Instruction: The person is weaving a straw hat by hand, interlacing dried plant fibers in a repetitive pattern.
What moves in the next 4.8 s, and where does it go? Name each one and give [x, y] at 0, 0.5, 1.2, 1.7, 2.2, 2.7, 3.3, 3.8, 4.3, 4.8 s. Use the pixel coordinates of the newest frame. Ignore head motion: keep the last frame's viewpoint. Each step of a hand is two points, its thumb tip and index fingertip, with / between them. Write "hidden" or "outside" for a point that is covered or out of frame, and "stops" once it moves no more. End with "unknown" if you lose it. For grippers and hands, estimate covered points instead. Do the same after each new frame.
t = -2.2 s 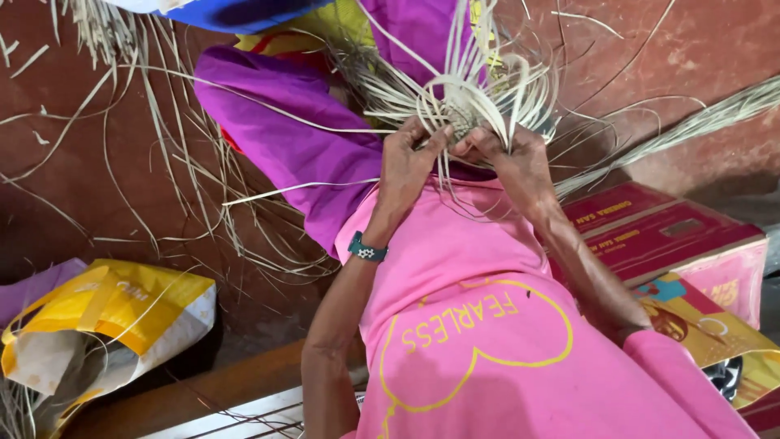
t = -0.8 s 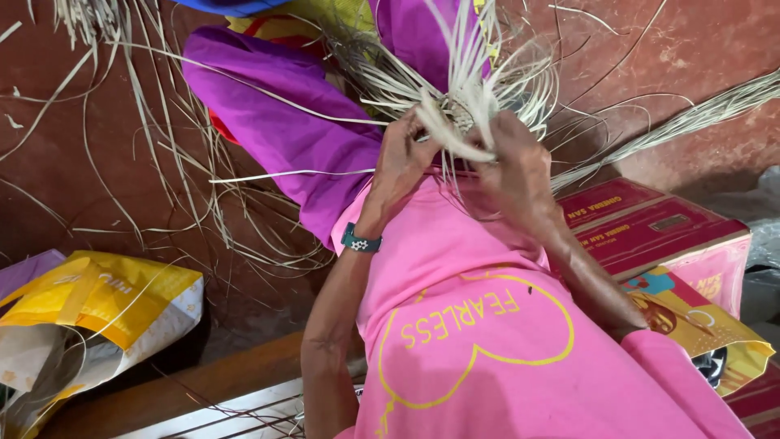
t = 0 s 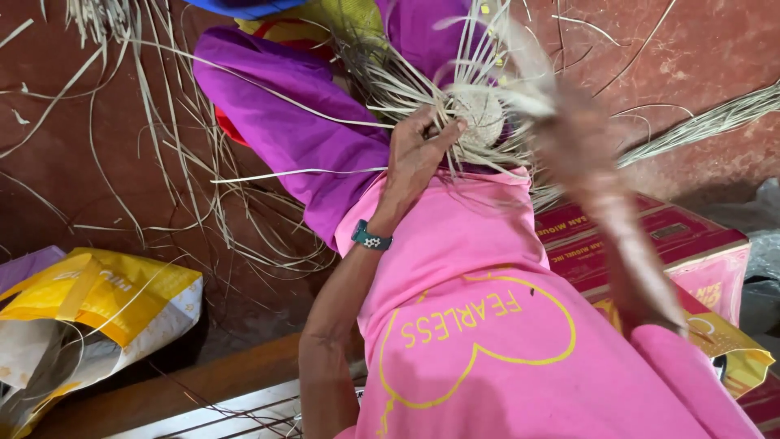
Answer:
partly woven straw hat: [473, 115] [478, 101] [465, 105] [471, 93] [462, 94] [468, 89] [472, 101] [474, 103] [471, 106] [476, 117]
left hand: [465, 121]/[462, 105] [466, 108]/[460, 119] [450, 119]/[438, 123] [455, 127]/[453, 112] [443, 120]/[433, 117] [436, 130]/[436, 136] [439, 169]/[405, 135] [442, 128]/[432, 139] [437, 143]/[441, 142] [439, 145]/[446, 145]
right hand: [536, 111]/[528, 94] [736, 117]/[737, 93] [462, 121]/[447, 109] [457, 127]/[448, 119] [457, 112]/[460, 109] [442, 126]/[442, 127] [461, 117]/[453, 108] [462, 124]/[454, 117] [437, 127]/[431, 117] [458, 168]/[454, 169]

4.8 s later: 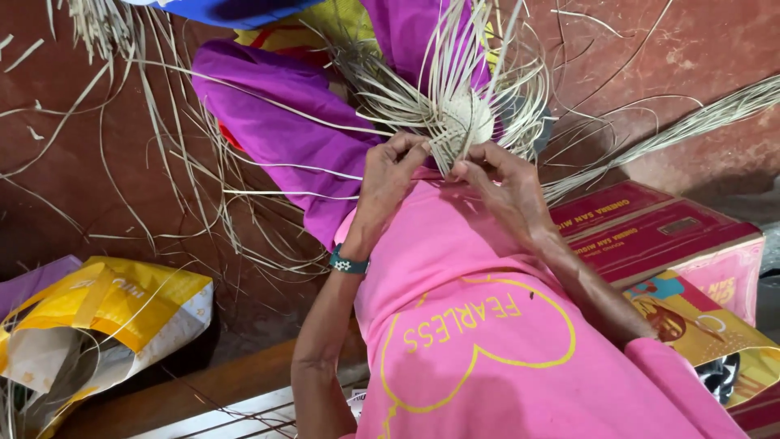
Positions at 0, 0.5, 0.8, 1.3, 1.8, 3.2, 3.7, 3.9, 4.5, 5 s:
partly woven straw hat: [463, 122] [460, 123] [457, 124] [454, 129] [451, 129] [451, 133] [453, 129] [452, 128] stops
left hand: [428, 150]/[436, 150] [433, 154]/[437, 156] [430, 156]/[436, 154] [425, 156]/[430, 162] [420, 157]/[425, 155] [422, 155]/[417, 162] [424, 156]/[427, 162] stops
right hand: [446, 174]/[443, 174] [429, 167]/[441, 164] [434, 161]/[433, 159] [436, 173]/[435, 168] [423, 177]/[424, 173] [438, 194]/[445, 196] [430, 172]/[450, 169] [424, 176]/[454, 169] [429, 165]/[442, 158] [434, 149]/[438, 138]

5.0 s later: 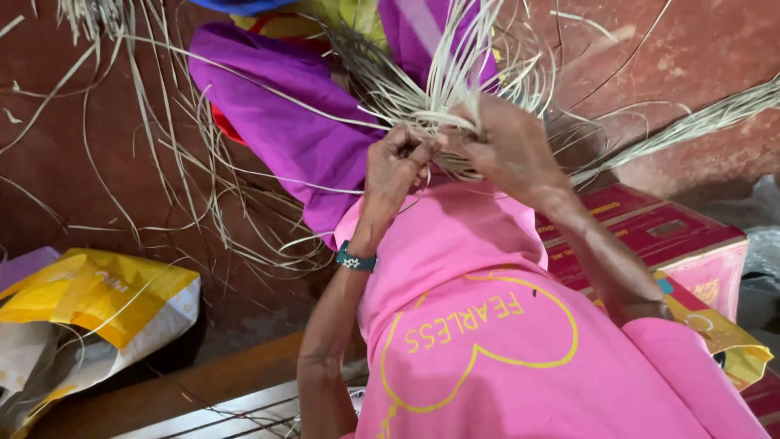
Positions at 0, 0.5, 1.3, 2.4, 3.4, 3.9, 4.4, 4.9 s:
partly woven straw hat: [461, 119] [456, 115] [466, 116] [470, 118] [465, 111] [490, 108] [495, 112] [557, 52]
left hand: [437, 146]/[437, 149] [430, 152]/[438, 147] [438, 142]/[441, 137] [449, 139]/[453, 136] [433, 149]/[434, 148] [471, 131]/[468, 127] [487, 129]/[483, 132] [533, 93]/[522, 91]
right hand: [448, 140]/[452, 129] [431, 135]/[422, 120] [477, 156]/[482, 138] [453, 165]/[451, 160] [450, 130]/[461, 120] [465, 119]/[468, 110] [569, 144]/[575, 123] [533, 155]/[519, 113]

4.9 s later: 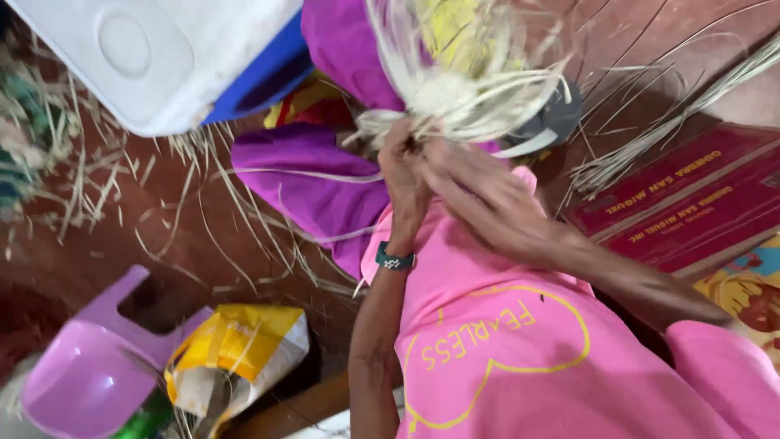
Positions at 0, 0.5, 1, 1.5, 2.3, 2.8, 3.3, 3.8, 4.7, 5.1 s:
partly woven straw hat: [441, 98] [428, 130] [414, 140] [401, 152] [392, 154] [390, 154] [393, 152] [391, 151] [387, 141] [390, 136]
left hand: [433, 139]/[431, 135] [416, 155]/[413, 154] [314, 151]/[311, 164] [379, 211]/[365, 189] [376, 191]/[380, 187] [360, 199]/[369, 196] [377, 190]/[380, 182] [384, 173]/[382, 176] [392, 169]/[381, 162] [393, 162]/[392, 163]
right hand: [446, 195]/[429, 159] [422, 200]/[426, 167] [430, 200]/[416, 171] [420, 214]/[402, 183] [390, 210]/[387, 189] [385, 197]/[387, 186] [384, 196]/[383, 188] [392, 196]/[385, 188] [380, 185]/[367, 173] [377, 178]/[391, 173]

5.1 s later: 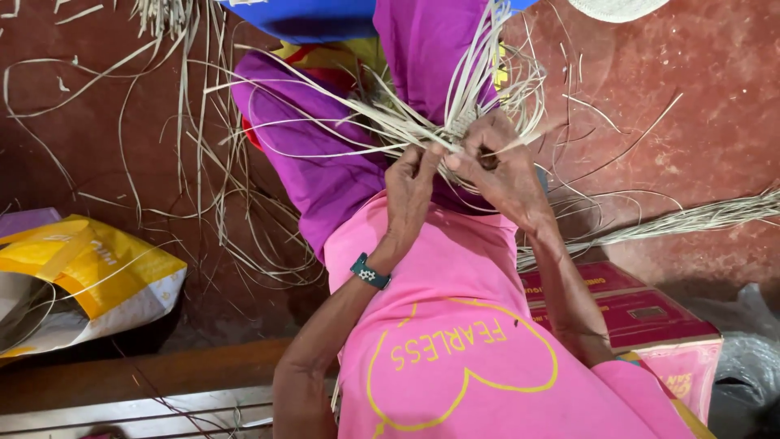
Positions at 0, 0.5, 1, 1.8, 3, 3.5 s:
partly woven straw hat: [469, 128] [470, 139] [473, 138] [462, 136] [474, 147] [467, 147]
left hand: [443, 153]/[439, 154] [449, 146]/[412, 173] [463, 145]/[452, 136] [449, 149]/[437, 144] [446, 141]/[437, 164] [448, 137]/[439, 164]
right hand: [450, 156]/[466, 158] [581, 79]/[598, 75] [469, 145]/[471, 137] [450, 137]/[433, 127] [500, 118]/[504, 122] [636, 110]/[701, 98]

